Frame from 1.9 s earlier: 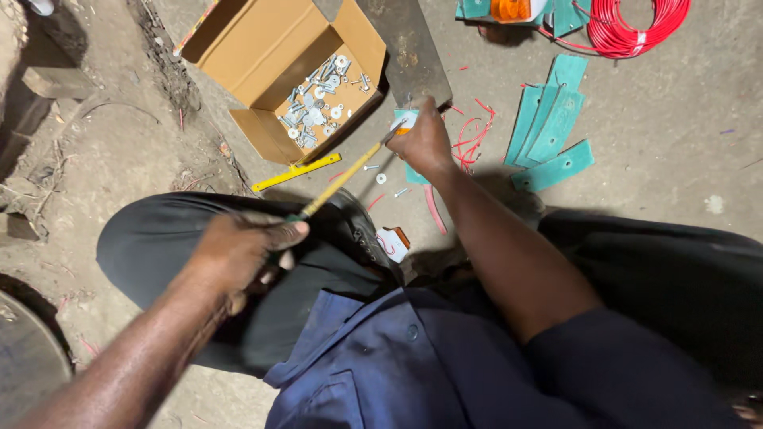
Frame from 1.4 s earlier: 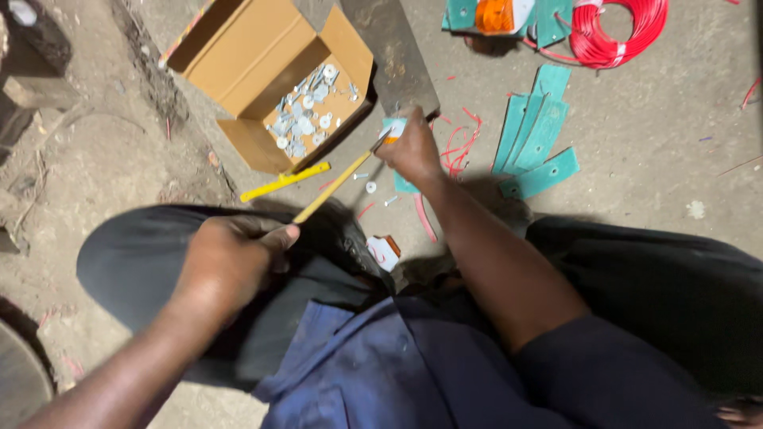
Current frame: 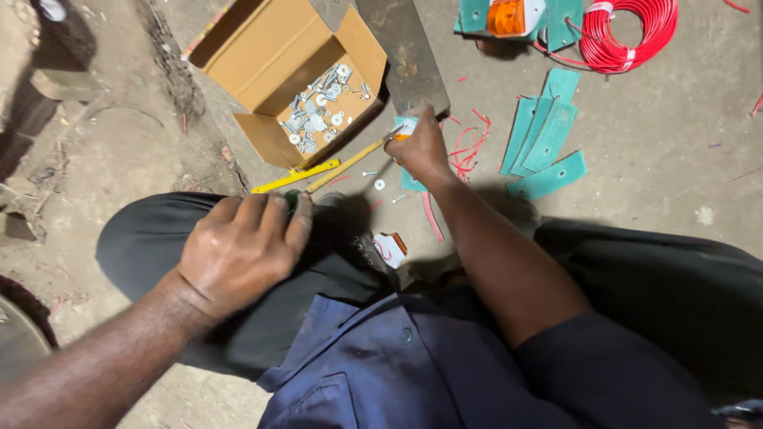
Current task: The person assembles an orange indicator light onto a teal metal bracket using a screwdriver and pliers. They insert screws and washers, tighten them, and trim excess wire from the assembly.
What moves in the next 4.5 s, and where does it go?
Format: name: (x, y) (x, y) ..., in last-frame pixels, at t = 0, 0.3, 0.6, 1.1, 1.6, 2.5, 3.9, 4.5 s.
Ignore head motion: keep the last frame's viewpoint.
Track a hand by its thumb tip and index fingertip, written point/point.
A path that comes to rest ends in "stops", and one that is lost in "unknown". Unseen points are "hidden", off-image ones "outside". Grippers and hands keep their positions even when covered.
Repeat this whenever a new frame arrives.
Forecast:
screwdriver with green handle and yellow shaft: (322, 181) (325, 200) (330, 184) (320, 191) (320, 192) (325, 176) (321, 182) (327, 188)
left hand: (303, 227)/(298, 205) (299, 229)/(298, 232) (311, 224)/(304, 201) (296, 215)/(285, 203) (289, 206)/(285, 203) (300, 217)/(292, 193) (290, 218)/(290, 183) (302, 207)/(289, 204)

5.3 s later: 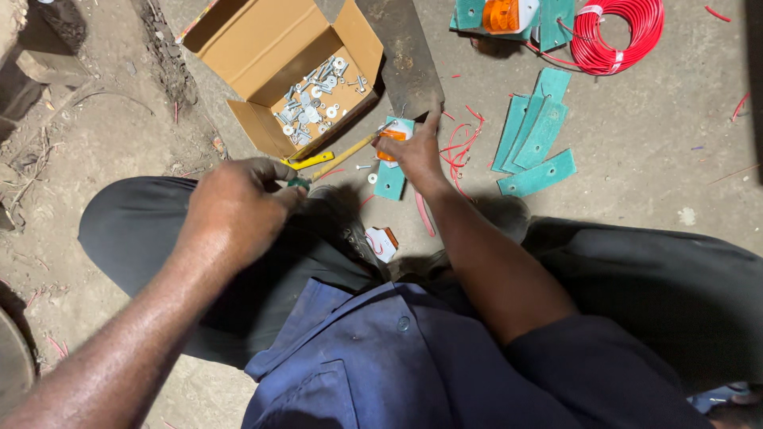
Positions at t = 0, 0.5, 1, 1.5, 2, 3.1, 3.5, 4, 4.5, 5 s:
screwdriver with green handle and yellow shaft: (318, 174) (318, 175) (323, 177) (429, 125) (477, 131) stops
orange indicator light on teal bracket: (391, 148) (391, 146) (389, 142) (392, 126) (396, 133) (387, 122) (393, 119) stops
pliers with pink handles: (421, 203) (421, 203) hidden hidden hidden (445, 167) (437, 137) (420, 124) stops
left hand: (299, 195)/(282, 184) (301, 195)/(289, 182) (308, 202)/(297, 188) (410, 153)/(420, 141) (399, 137)/(391, 117) (393, 138)/(382, 107) (397, 138)/(387, 95) (392, 137)/(390, 91) stops
right hand: (381, 143)/(432, 98) (380, 138)/(394, 132) (377, 135)/(390, 134) (374, 127)/(402, 136) (375, 123)/(402, 128) (443, 186)/(450, 186) (441, 155)/(442, 142) (437, 133)/(449, 126) (438, 123)/(447, 122) (433, 120)/(441, 117)

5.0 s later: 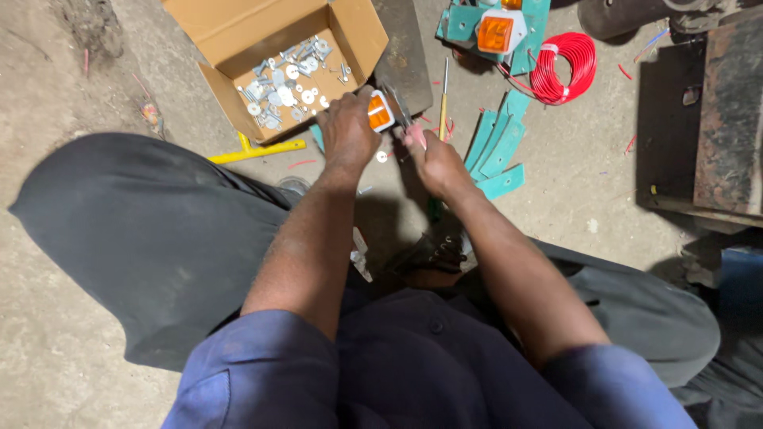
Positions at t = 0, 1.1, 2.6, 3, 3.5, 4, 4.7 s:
screwdriver with green handle and yellow shaft: (442, 133) (442, 133) (429, 140) (399, 169) (357, 206) (339, 216) (332, 203)
orange indicator light on teal bracket: (373, 114) (375, 110) (492, 143) (480, 132) (437, 140) (401, 123) (388, 122)
pliers with pink handles: (410, 130) (449, 118) (402, 197) stops
left hand: (368, 130)/(370, 87) (367, 124)/(369, 87) (442, 189)/(417, 171) (392, 176)/(371, 164) (324, 259)/(315, 226) (310, 260)/(299, 231) (307, 243)/(296, 218)
right hand: (418, 123)/(418, 121) (442, 130)/(444, 136) (507, 121)/(505, 106) (476, 118)/(503, 94) (420, 134)/(451, 111) (378, 121)/(413, 94) (363, 121)/(396, 98)

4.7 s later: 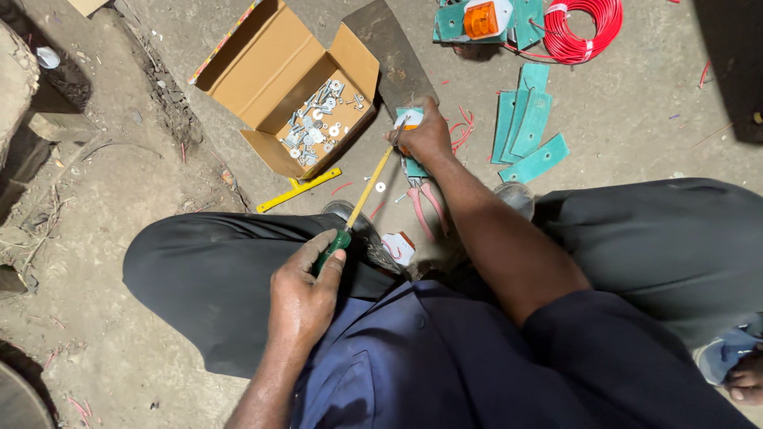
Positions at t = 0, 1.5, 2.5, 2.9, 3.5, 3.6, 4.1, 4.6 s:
screwdriver with green handle and yellow shaft: (355, 213) (340, 211) (334, 210) (326, 214) (333, 205) (331, 192) (333, 212) (342, 213)
orange indicator light on teal bracket: (410, 131) (393, 134) (392, 145) (393, 146) (395, 139) stops
left hand: (339, 252)/(330, 233) (311, 247)/(318, 236) (299, 229)/(316, 251) (318, 235)/(299, 239) (317, 220)/(313, 223) (319, 217)/(311, 201) (324, 236)/(309, 225) (341, 238)/(339, 246)
right hand: (386, 137)/(413, 107) (376, 141)/(398, 115) (383, 148)/(401, 123) (382, 147)/(400, 124) (381, 142)/(406, 108) stops

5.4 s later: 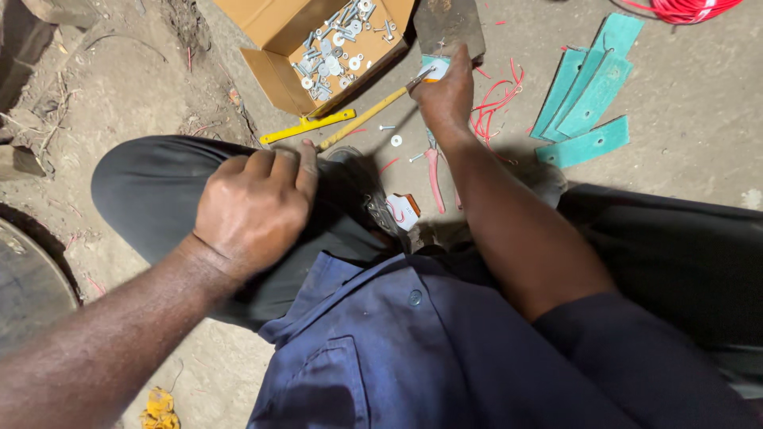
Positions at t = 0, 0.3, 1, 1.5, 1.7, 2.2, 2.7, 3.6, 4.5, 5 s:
screwdriver with green handle and yellow shaft: (333, 139) (340, 161) (334, 149) (346, 164) (354, 173) (341, 141) (332, 147) (336, 133) (343, 153) (314, 125)
orange indicator light on teal bracket: (434, 77) (433, 79) (431, 80) (432, 79) (430, 80) (431, 80) (432, 82) (434, 79) (422, 99) (428, 100)
left hand: (308, 179)/(304, 150) (319, 155)/(305, 157) (305, 166)/(296, 165) (320, 184)/(323, 202) (334, 197)/(340, 207) (327, 179)/(324, 146) (300, 169)/(291, 145) (320, 175)/(308, 158) (327, 174)/(313, 159) (312, 133)/(304, 117)
right hand: (411, 79)/(453, 45) (409, 79)/(454, 44) (410, 80)/(443, 51) (409, 84)/(456, 42) (410, 84)/(456, 46) (411, 83)/(450, 51) (411, 82)/(444, 52) (410, 80)/(448, 50) (409, 84)/(442, 54) (421, 89)/(440, 73)

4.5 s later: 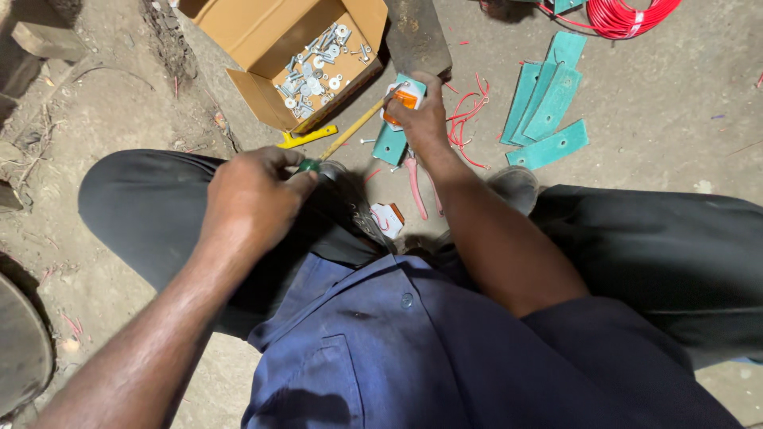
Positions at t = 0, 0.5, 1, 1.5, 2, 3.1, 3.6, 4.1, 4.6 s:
screwdriver with green handle and yellow shaft: (325, 155) (298, 132) (408, 182) stops
orange indicator light on teal bracket: (398, 114) (404, 115) (444, 97) (415, 107) (430, 129) (359, 80) (384, 70) (358, 58) (241, 56)
small silver screw: hidden hidden hidden hidden hidden (478, 110) (473, 125) (470, 135) (468, 142)
left hand: (311, 176)/(297, 165) (296, 141)/(288, 127) (418, 159)/(391, 118) (407, 150)/(403, 65) (411, 165)/(426, 100) (391, 121)/(355, 54) (413, 107)/(384, 69) (384, 73)/(377, 42) (242, 17)/(256, 16)
right hand: (385, 101)/(414, 73) (397, 105)/(413, 91) (463, 99)/(443, 66) (445, 74)/(434, 82) (462, 124)/(457, 124) (489, 120)/(484, 96) outside (306, 182)/(304, 163) (469, 140)/(474, 141)

